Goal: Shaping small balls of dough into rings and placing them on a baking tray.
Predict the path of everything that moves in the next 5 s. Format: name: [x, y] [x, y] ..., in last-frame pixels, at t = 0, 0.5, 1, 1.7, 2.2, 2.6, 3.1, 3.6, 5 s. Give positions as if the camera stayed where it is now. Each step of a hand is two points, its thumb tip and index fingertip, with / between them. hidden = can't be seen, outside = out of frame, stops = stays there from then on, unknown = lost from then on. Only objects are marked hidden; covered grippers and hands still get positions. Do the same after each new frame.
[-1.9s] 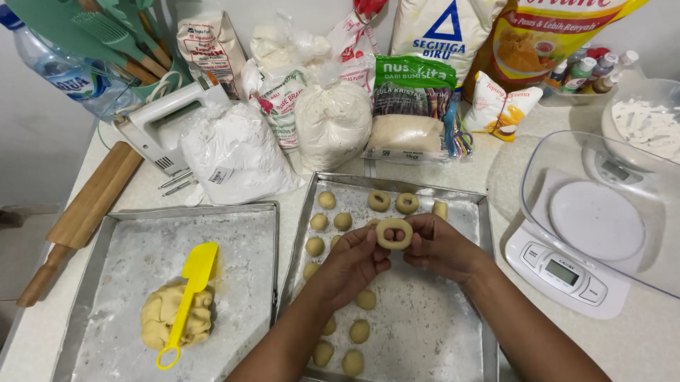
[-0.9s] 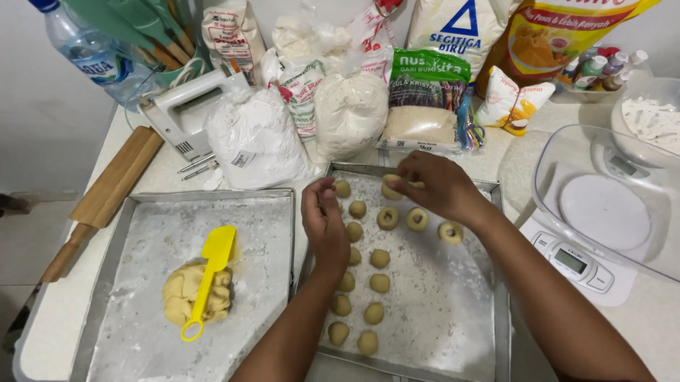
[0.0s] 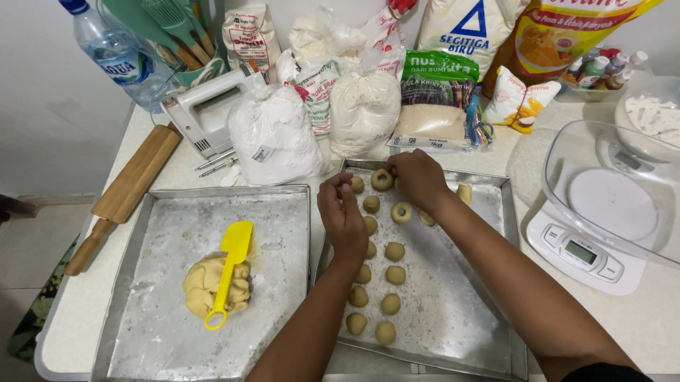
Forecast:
dough piece (ball, then ring): [356, 184] [356, 184] [356, 185] [355, 188] [354, 191] [354, 191] hidden hidden [412, 195]
dough ring: [437, 186] [437, 186] [437, 186] [434, 188] [434, 190] [435, 191] [438, 191] [441, 191] [450, 187]
left hand: [341, 185]/[351, 177] [341, 185]/[352, 177] [341, 186]/[347, 175] [381, 200]/[393, 186] [407, 196]/[404, 190] [417, 195]/[412, 196] [405, 187]/[401, 180] [388, 192]/[381, 186] [427, 209]/[414, 190]
right hand: [393, 172]/[390, 174] [389, 172]/[385, 173] [360, 182]/[354, 175] [443, 193]/[436, 188] [443, 197]/[436, 187] [447, 195]/[439, 190] [446, 202]/[440, 188] [450, 200]/[445, 192] [423, 209]/[417, 189]

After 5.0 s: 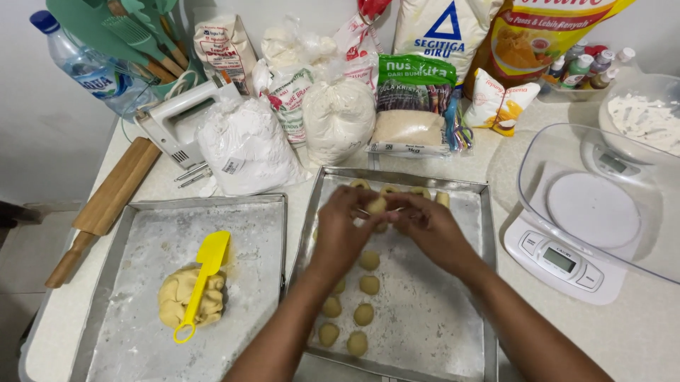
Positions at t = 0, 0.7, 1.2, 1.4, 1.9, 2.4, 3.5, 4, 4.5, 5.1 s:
dough piece (ball, then ring): [375, 205] [392, 226] [398, 231] [397, 223] [397, 236] [389, 220] [388, 223] [399, 237] [392, 224] [392, 232]
left hand: [391, 219]/[378, 199] [385, 227]/[384, 224] [395, 236]/[382, 227] [394, 228]/[389, 220] [390, 230]/[387, 221] [386, 228]/[382, 200] [384, 223]/[381, 215] [396, 233]/[395, 228] [393, 231]/[387, 222] [385, 233]/[381, 232]
right hand: [385, 218]/[382, 198] [398, 220]/[398, 205] [402, 230]/[391, 215] [405, 223]/[385, 214] [400, 224]/[399, 222] [387, 234]/[386, 199] [400, 225]/[388, 200] [399, 225]/[401, 220] [388, 239]/[393, 214] [388, 242]/[395, 221]

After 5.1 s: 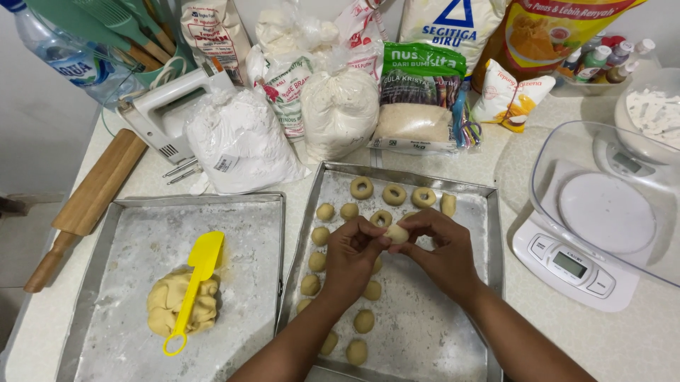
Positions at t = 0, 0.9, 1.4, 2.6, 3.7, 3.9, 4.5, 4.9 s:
left hand: [388, 235]/[384, 234] [391, 228]/[391, 219] [391, 232]/[390, 222] [392, 231]/[387, 223] [391, 234]/[385, 228] [388, 229]/[381, 224] [401, 233]/[389, 213] [403, 235]/[391, 218]
right hand: [391, 246]/[400, 223] [399, 233]/[398, 219] [397, 236]/[397, 222] [400, 236]/[399, 208] [394, 244]/[397, 220] [397, 238]/[399, 216] [397, 235]/[397, 212] [400, 232]/[398, 209]

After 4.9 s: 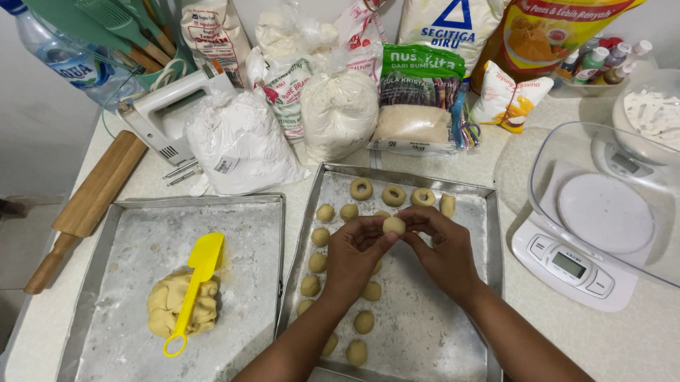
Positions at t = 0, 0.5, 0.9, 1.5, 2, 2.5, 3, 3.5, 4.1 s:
dough piece (ball, then ring): [394, 226] [392, 224] [391, 226] [387, 226] [384, 232] [383, 234] [384, 231] [387, 230] [391, 234]
left hand: [401, 235]/[390, 218] [400, 234]/[389, 218] [397, 232]/[391, 218] [396, 231]/[387, 223] [386, 233]/[390, 229] [385, 235]/[392, 237] [386, 231]/[391, 231] [392, 231]/[396, 228] [399, 235]/[396, 241]
right hand: [399, 232]/[397, 209] [400, 231]/[398, 205] [402, 227]/[398, 203] [395, 230]/[389, 214] [390, 240]/[389, 221] [402, 227]/[399, 213] [405, 226]/[401, 213] [410, 222]/[401, 214] [392, 236]/[387, 219]

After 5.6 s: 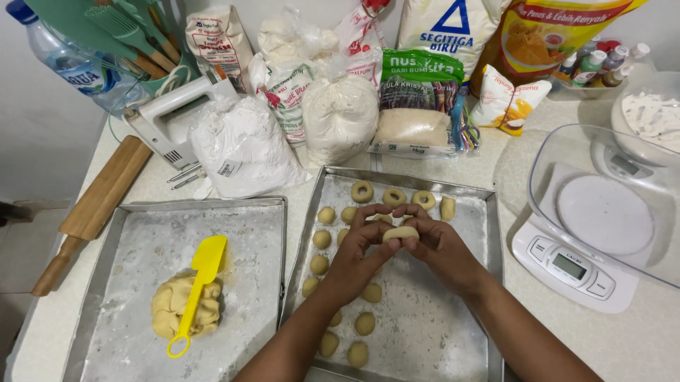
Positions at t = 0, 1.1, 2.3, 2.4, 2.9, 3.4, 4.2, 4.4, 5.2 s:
left hand: [399, 239]/[404, 243] [388, 234]/[393, 255] [389, 230]/[399, 250] [388, 228]/[402, 246] [382, 226]/[397, 245] [383, 219]/[398, 240] [384, 222]/[396, 245] [385, 221]/[398, 245] [396, 236]/[402, 255]
right hand: [400, 238]/[395, 248] [422, 224]/[409, 252] [407, 229]/[401, 252] [406, 227]/[401, 250] [418, 227]/[396, 248] [405, 233]/[397, 259] [426, 227]/[403, 254] [416, 229]/[405, 257] [419, 228]/[404, 258]

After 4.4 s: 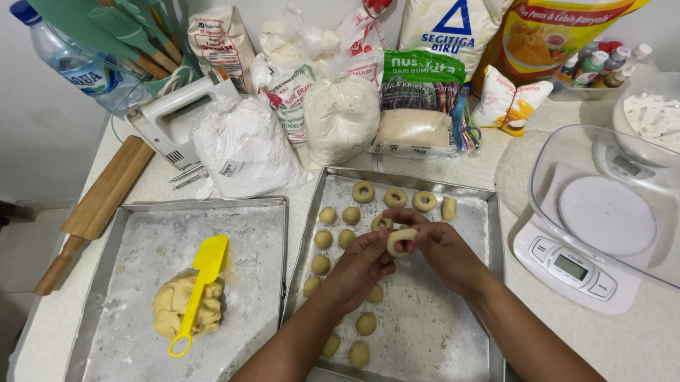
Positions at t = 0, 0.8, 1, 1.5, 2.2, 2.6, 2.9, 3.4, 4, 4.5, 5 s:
dough piece (ball, then ring): [402, 242] [406, 245] [406, 253] [405, 259] [400, 244] [393, 240] [399, 236] [391, 231] [402, 239] [402, 241] [398, 234]
left hand: [386, 220]/[399, 245] [397, 235]/[403, 255] [400, 231]/[397, 258] [399, 236]/[400, 264] [386, 229]/[396, 249] [385, 221]/[390, 245] [400, 232]/[403, 244] [385, 224]/[395, 238] [388, 229]/[394, 243] [390, 230]/[398, 246] [384, 222]/[392, 239]
right hand: [417, 229]/[406, 256] [420, 228]/[406, 258] [414, 232]/[407, 264] [410, 230]/[405, 267] [416, 227]/[399, 248] [409, 227]/[391, 215] [405, 233]/[395, 222] [393, 237]/[385, 235] [413, 219]/[403, 238] [416, 221]/[407, 239] [395, 234]/[390, 233]

